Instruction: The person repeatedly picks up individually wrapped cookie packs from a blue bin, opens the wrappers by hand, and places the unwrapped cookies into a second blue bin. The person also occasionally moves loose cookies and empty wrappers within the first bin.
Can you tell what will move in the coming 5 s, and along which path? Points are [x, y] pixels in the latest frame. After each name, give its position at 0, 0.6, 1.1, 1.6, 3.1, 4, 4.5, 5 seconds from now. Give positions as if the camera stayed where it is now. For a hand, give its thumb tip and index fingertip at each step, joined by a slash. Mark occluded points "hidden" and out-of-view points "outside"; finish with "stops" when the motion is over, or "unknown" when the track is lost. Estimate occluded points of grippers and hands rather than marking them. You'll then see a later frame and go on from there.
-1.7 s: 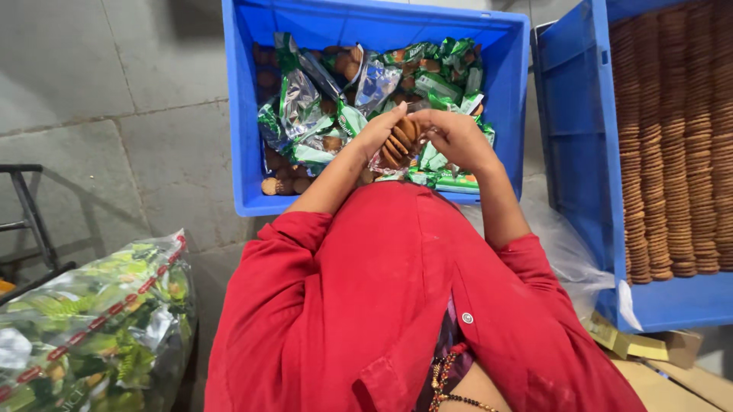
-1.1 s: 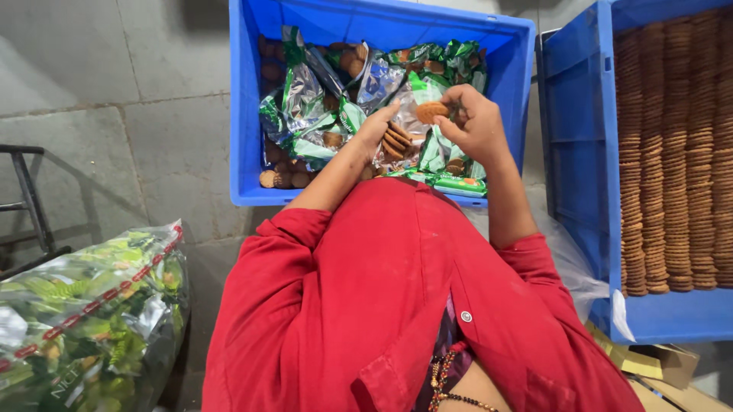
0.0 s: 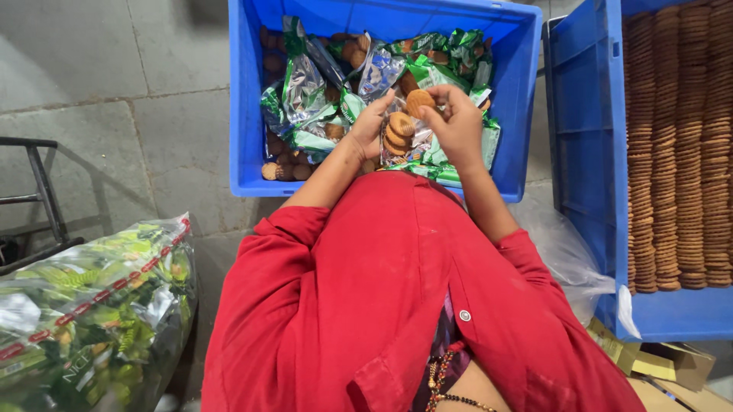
stack of round cookies: [399, 134] [399, 132] [396, 138] [393, 141] [583, 74] hidden hidden hidden
bunch of empty green and silver wrappers: [304, 97] [304, 97] [304, 97] [304, 97] [322, 112] [296, 112] [327, 128] [336, 168]
left hand: [390, 90]/[418, 107] [393, 94]/[417, 108] [392, 96]/[409, 109] [383, 97]/[404, 116] [315, 131]/[318, 123] [271, 125]/[263, 102] [350, 166]/[347, 119] [315, 163]/[309, 152]
right hand: [422, 110]/[429, 93] [412, 125]/[414, 105] [405, 126]/[403, 107] [396, 156]/[392, 122] [579, 90]/[597, 64] [644, 63]/[630, 66] [463, 170]/[461, 167] [386, 165]/[414, 152]

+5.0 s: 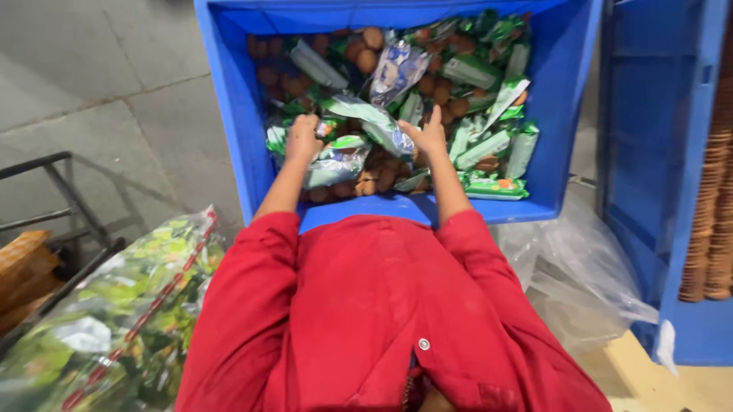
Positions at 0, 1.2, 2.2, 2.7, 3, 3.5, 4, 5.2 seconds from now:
bunch of empty green and silver wrappers: [344, 137] [282, 81] [316, 112] [343, 117] [349, 110] [435, 147] [535, 296] hidden
clear plastic bag: [567, 269] [567, 269] [567, 269] [567, 269] [567, 269] [567, 269] [522, 317] [581, 288]
left hand: [323, 130]/[315, 119] [303, 105]/[292, 93] [297, 113]/[297, 114] [335, 117]/[328, 108] [340, 152]/[350, 97] [407, 169]/[413, 154] [505, 293]/[508, 287] [365, 166]/[351, 140]
right hand: [402, 125]/[434, 107] [360, 142]/[368, 122] [413, 98]/[408, 82] [415, 101]/[419, 73] [355, 112]/[353, 94] [459, 194]/[468, 193] [435, 306]/[439, 299] [438, 195]/[440, 177]

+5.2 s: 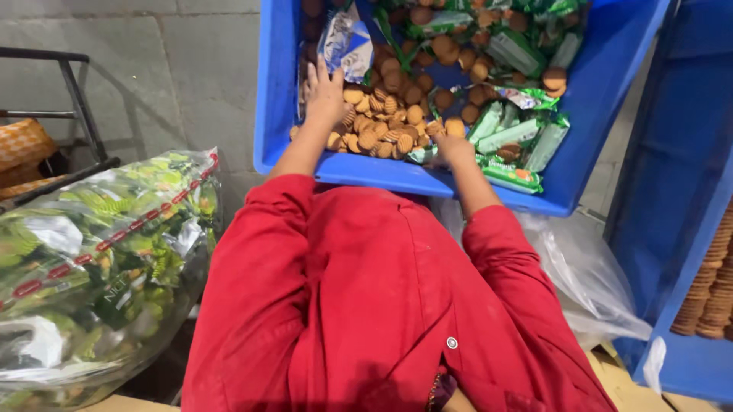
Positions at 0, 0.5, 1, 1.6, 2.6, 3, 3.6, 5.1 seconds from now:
small bunch of empty green wrappers: [346, 46] [369, 64] [339, 63] [353, 77] [412, 76] [452, 88] [372, 73] [417, 51]
left hand: [353, 104]/[340, 68] [371, 79]/[363, 75] [330, 87]/[327, 51] [336, 102]/[333, 80] [402, 114]/[400, 108] [450, 103]/[444, 97] [378, 95]/[375, 96] [413, 88]/[405, 53]
right hand: [432, 155]/[437, 136] [432, 120]/[439, 113] [410, 79]/[419, 73] [451, 128]/[457, 122] [490, 111]/[492, 111] [430, 126]/[429, 112] [526, 68]/[521, 72] [477, 82]/[481, 78]

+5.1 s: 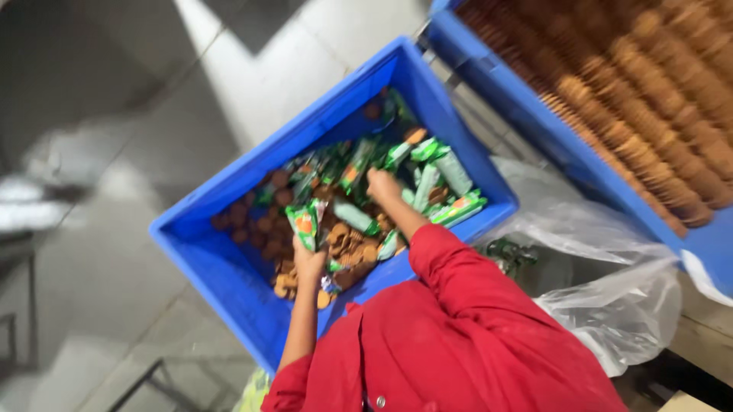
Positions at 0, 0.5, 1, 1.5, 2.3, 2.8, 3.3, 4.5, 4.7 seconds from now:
small bunch of empty green wrappers: [306, 225] [328, 247] [261, 283] [298, 248] [279, 255] [276, 256] [270, 247] [344, 214] [445, 211]
long strip of green cookie packaging: hidden hidden [339, 165] [350, 193] [346, 256] [358, 261] stops
left hand: [326, 244]/[303, 229] [347, 262]/[332, 243] [286, 293]/[276, 284] [313, 268]/[303, 253] [299, 271]/[288, 258] [295, 269]/[282, 255] [289, 255]/[278, 242] [364, 235]/[363, 214] [444, 235]/[441, 220]
right hand: [371, 188]/[372, 182] [346, 254]/[336, 254] [370, 182]/[380, 159] [389, 209]/[386, 203] [332, 258]/[318, 239] [398, 95]/[397, 84] [363, 99]/[370, 76] [444, 245]/[443, 242] [498, 261]/[505, 253]

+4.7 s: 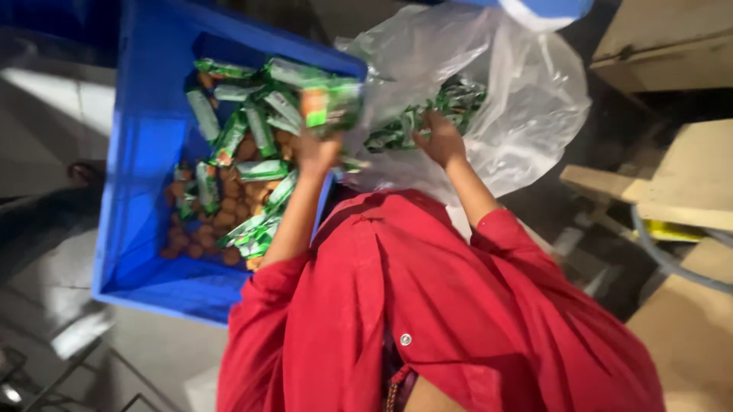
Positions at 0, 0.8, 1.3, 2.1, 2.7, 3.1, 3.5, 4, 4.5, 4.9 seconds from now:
small bunch of empty green wrappers: [330, 109] [472, 121] hidden hidden hidden hidden hidden hidden hidden hidden
long strip of green cookie packaging: [266, 217] [266, 217] [266, 217] [272, 174] [269, 145] [255, 168] [284, 149] [247, 140] [287, 123] [399, 101]
crumpled green wrapper: hidden hidden [269, 222] [238, 204] [329, 190] [269, 189] [220, 251] [233, 216] [253, 216] [263, 175]
clear plastic bag: [475, 97] [515, 73] [436, 118] stops
left hand: [342, 134]/[334, 121] [449, 116]/[447, 106] [301, 211]/[268, 202] [271, 189]/[262, 158] [277, 147]/[279, 148] [240, 180]/[242, 176] [185, 263]/[180, 265] [242, 234]/[221, 231] [276, 224]/[261, 224] [264, 188]/[259, 186]
right hand: [416, 133]/[420, 122] [466, 112]/[470, 106] [359, 109]/[350, 108] [366, 119]/[360, 116] [313, 128]/[306, 118] [288, 149]/[279, 146] [310, 118]/[302, 119] [254, 96]/[254, 113] [306, 84]/[302, 97] [427, 74]/[415, 68]

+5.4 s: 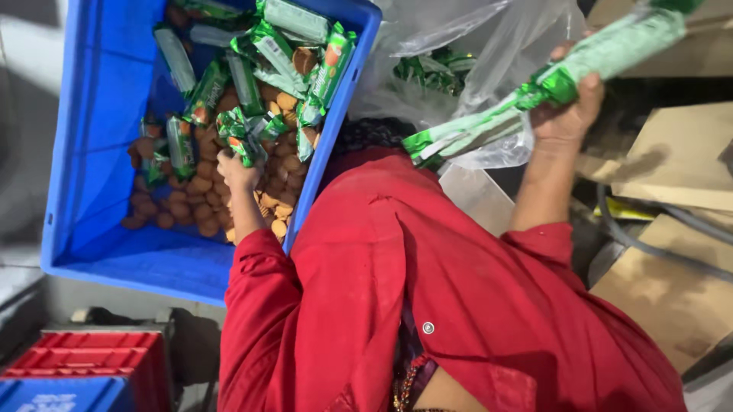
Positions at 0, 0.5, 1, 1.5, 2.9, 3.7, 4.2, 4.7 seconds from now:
long strip of green cookie packaging: [555, 86] [608, 100] [600, 100] [579, 64] [602, 89] [389, 59] [157, 165] [162, 186]
crumpled green wrapper: [240, 135] [242, 133] [242, 138] [262, 146] hidden hidden hidden hidden
clear plastic bag: [464, 69] [464, 69] [464, 69] [464, 69] [456, 91] [374, 123] [347, 201] [347, 201]
left hand: [262, 160]/[245, 153] [259, 146]/[236, 135] [266, 147]/[241, 130] [282, 163]/[263, 140] [411, 84]/[404, 80] [286, 202]/[281, 195] [137, 190]/[109, 162] [166, 179]/[125, 180]
right hand: [588, 83]/[583, 42] [653, 97]/[664, 49] [639, 100]/[647, 55] [617, 64]/[615, 27] [639, 90]/[637, 60] [414, 45]/outside [156, 135]/[155, 130] [131, 208]/[92, 188]

